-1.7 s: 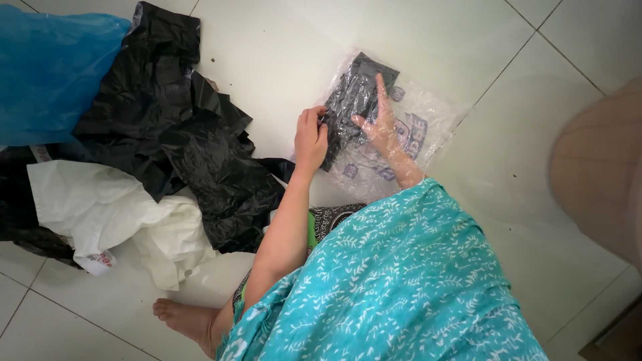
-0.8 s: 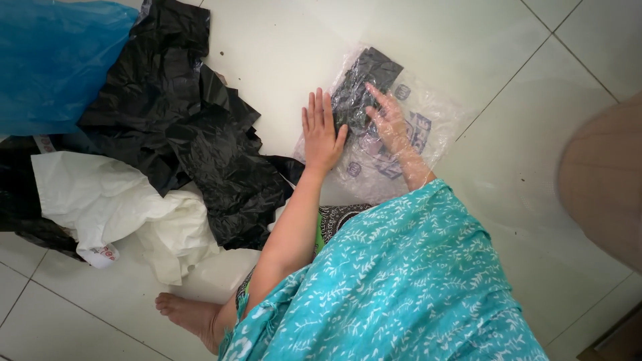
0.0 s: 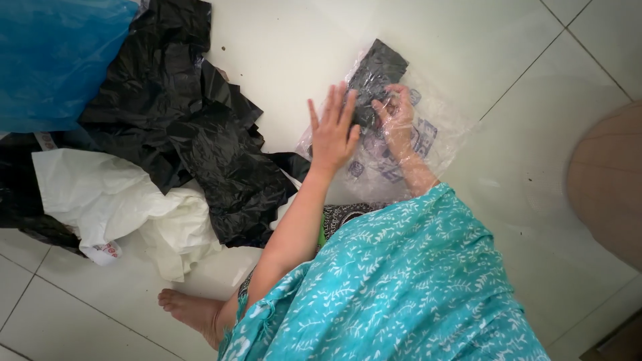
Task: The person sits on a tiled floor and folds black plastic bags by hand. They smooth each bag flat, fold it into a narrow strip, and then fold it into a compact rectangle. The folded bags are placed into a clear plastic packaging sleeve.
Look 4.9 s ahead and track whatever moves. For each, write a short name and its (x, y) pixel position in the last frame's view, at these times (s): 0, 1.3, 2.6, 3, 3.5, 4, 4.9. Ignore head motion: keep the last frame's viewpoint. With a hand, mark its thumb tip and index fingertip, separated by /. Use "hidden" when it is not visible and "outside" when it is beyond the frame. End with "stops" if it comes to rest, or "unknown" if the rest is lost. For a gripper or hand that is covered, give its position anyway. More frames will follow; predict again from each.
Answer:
black plastic bag with handles: (236, 180) (236, 180) outside outside outside outside (398, 224)
folded black plastic bag: (371, 88) (290, 15) stops
clear printed plastic sleeve: (389, 125) (377, 119) (334, 34) stops
left hand: (357, 126)/(352, 91) (355, 127)/(346, 93) (280, 338)/(303, 336) outside (416, 267)/(436, 245) (383, 272)/(389, 248) (308, 141)/(294, 155)
right hand: (374, 105)/(385, 93) (402, 179)/(410, 164) (343, 317)/(354, 284) outside outside outside (491, 195)/(491, 181)

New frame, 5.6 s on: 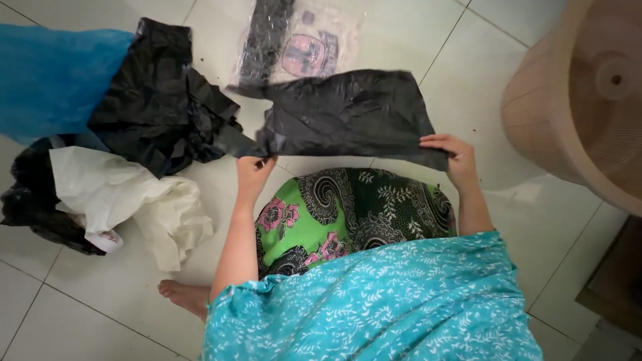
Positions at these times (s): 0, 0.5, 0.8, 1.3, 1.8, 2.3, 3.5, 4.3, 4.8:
black plastic bag with handles: (343, 115) (354, 141) (366, 124) (397, 100) (380, 104) (383, 159) (350, 144) (343, 103) (351, 103)
folded black plastic bag: (264, 38) (277, 33) (329, 26) stops
clear printed plastic sleeve: (298, 48) (307, 47) (379, 17) stops
left hand: (276, 158)/(272, 162) (286, 96)/(268, 79) (326, 73)/(315, 64) (366, 57)/(354, 28) (373, 171)/(376, 152) (364, 185)/(359, 180) (193, 160)/(184, 157) (261, 149)/(260, 143) (261, 125)/(263, 120)
right hand: (428, 156)/(425, 145) (424, 170)/(415, 163) (417, 162)/(415, 154) (433, 155)/(430, 147) (402, 170)/(398, 160) (417, 215)/(409, 204) (480, 162)/(472, 151) (433, 147)/(416, 134) (430, 148)/(435, 145)

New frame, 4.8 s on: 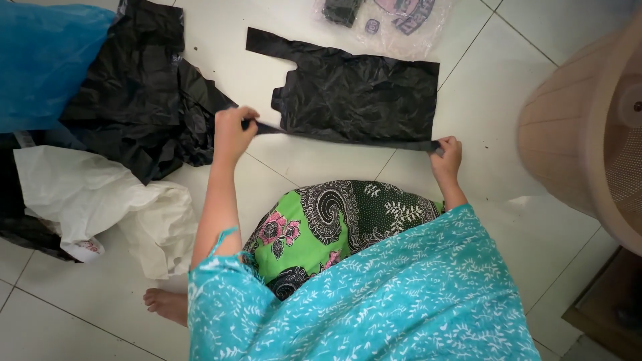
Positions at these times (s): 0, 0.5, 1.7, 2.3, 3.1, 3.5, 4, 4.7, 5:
left hand: (254, 122)/(255, 116) (268, 105)/(263, 89) (333, 126)/(320, 96) (258, 138)/(233, 131) (251, 128)/(245, 125) (296, 133)/(293, 109) (309, 161)/(304, 126) (369, 147)/(382, 114) (375, 133)/(383, 99)
right hand: (427, 148)/(433, 145) (428, 146)/(438, 148) (382, 143)/(381, 117) (382, 141)/(384, 115) (381, 142)/(384, 116) (380, 144)/(382, 117) (383, 144)/(386, 116) (414, 83)/(428, 51) (424, 80)/(427, 80)

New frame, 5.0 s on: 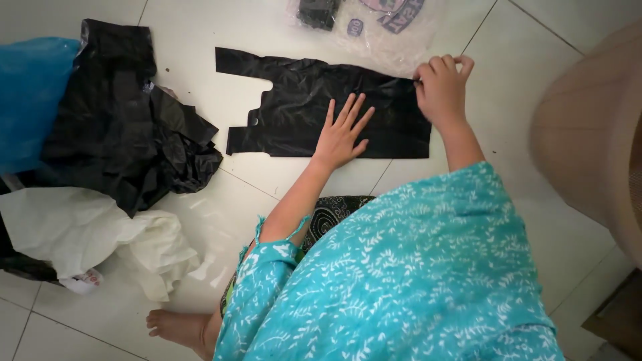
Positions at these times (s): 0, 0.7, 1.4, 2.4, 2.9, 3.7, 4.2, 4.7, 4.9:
black plastic bag with handles: (336, 108) (344, 114) (353, 118) (351, 121) (345, 120) (354, 118) stops
left hand: (368, 141)/(373, 106) (310, 105)/(295, 85) (292, 85)/(284, 81) (215, 99)/(257, 110) (332, 109)/(328, 73) (279, 106)/(291, 87) (291, 92)/(291, 90) (313, 100)/(310, 75) (343, 127)/(347, 95)
right hand: (416, 82)/(419, 83) (426, 111)/(429, 105) (438, 113)/(441, 113) (445, 117)/(440, 115) (420, 120)/(426, 96) (410, 107)/(427, 82) stops

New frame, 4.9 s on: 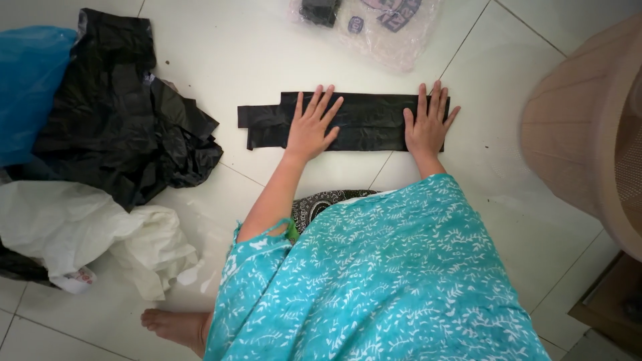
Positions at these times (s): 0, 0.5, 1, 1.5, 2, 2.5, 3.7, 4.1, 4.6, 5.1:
black plastic bag with handles: (349, 121) (339, 123) (340, 123) (339, 121) (343, 119) (344, 117) (345, 112) (343, 112) stops
left hand: (338, 127)/(342, 96) (339, 160)/(347, 121) (340, 150)/(348, 125) (322, 137)/(325, 127) (289, 123)/(290, 117) (285, 103)/(284, 105) (262, 113)/(268, 104) (226, 105)/(212, 86) (375, 147)/(367, 107) (310, 117)/(297, 89)
right hand: (406, 109)/(422, 85) (373, 162)/(372, 138) (373, 146)/(373, 143) (387, 143)/(380, 135) (403, 130)/(401, 123) (423, 118)/(428, 118) (365, 121)/(371, 95) (366, 121)/(372, 95) (366, 117)/(371, 90) (414, 114)/(429, 91)

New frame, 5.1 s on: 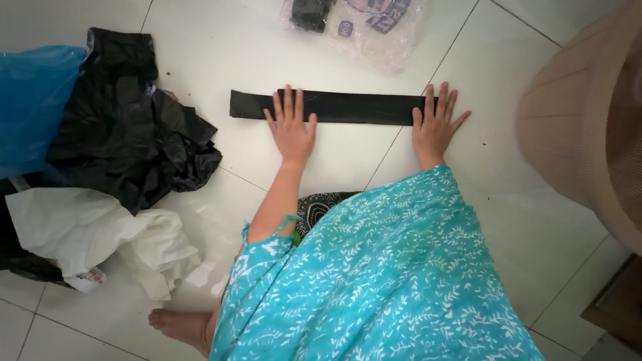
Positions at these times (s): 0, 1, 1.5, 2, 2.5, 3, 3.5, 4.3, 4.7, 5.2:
black plastic bag with handles: (341, 107) (345, 115) (343, 114) (350, 116) (366, 115) (378, 115) stops
left hand: (314, 114)/(300, 87) (292, 130)/(285, 129) (281, 115)/(280, 123) (290, 116)/(270, 114) (302, 118)/(290, 114) (329, 134)/(321, 110) (333, 130)/(323, 101) (339, 136)/(323, 97) (345, 143)/(339, 107) (322, 122)/(298, 97)
right hand: (416, 109)/(429, 86) (316, 131)/(323, 99) (316, 131)/(317, 102) (327, 127)/(318, 104) (305, 140)/(305, 111) (302, 144)/(304, 113) (310, 138)/(315, 109) (318, 123)/(342, 90) (367, 115)/(376, 92) (341, 137)/(355, 113)

